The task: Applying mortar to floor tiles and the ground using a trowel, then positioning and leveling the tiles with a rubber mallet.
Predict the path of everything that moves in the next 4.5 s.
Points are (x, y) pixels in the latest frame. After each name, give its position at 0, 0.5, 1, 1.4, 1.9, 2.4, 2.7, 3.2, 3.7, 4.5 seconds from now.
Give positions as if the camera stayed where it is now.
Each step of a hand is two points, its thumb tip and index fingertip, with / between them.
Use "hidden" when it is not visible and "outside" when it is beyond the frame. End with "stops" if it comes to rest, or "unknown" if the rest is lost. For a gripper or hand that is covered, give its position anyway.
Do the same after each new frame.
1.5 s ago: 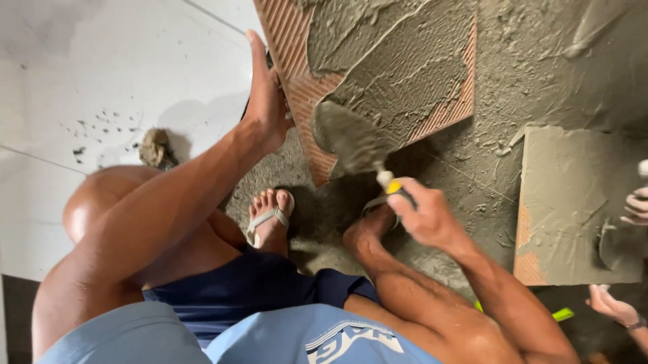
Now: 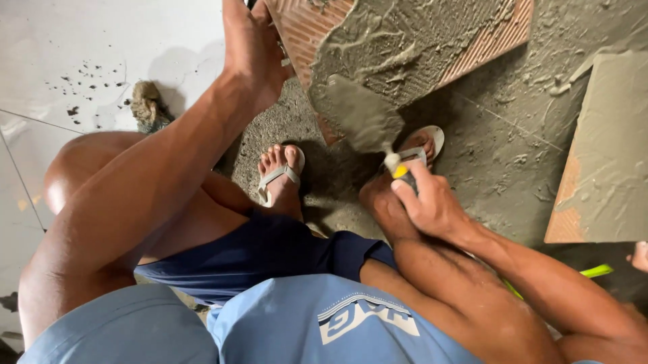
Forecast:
large mortar-coated tile with ribbed terracotta back: (390, 40) (385, 36) outside outside outside outside outside outside outside outside
pointed trowel with yellow and gray handle: (369, 123) (377, 126) (471, 67) (510, 50) (504, 65) (457, 104) (481, 76) outside outside (524, 78)
right hand: (397, 183)/(401, 170) (405, 189)/(407, 174) (481, 121)/(480, 131) (510, 102)/(494, 109) (528, 122)/(516, 135) (496, 130)/(499, 143) (514, 108)/(513, 125) outside outside (494, 155)/(511, 142)

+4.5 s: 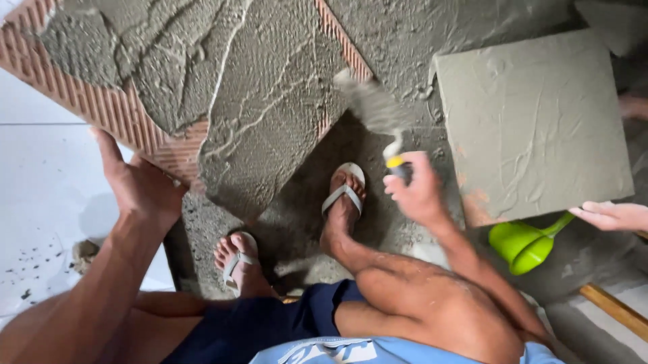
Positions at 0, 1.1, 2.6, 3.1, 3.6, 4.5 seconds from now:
large mortar-coated tile with ribbed terracotta back: (194, 66) (196, 69) (187, 69) (189, 65) (191, 80) (186, 79)
pointed trowel with yellow and gray handle: (378, 113) (364, 114) (342, 53) (311, 88) (273, 150) (318, 38)
left hand: (88, 135)/(164, 116) (87, 136)/(163, 115) (87, 135)/(164, 125) (89, 137)/(167, 124) (57, 135)/(152, 128) (63, 135)/(149, 127)
right hand: (390, 177)/(398, 161) (401, 146)/(401, 161) (377, 84)/(386, 103) (355, 105)/(371, 125) (325, 168)/(328, 176) (363, 69)/(368, 91)

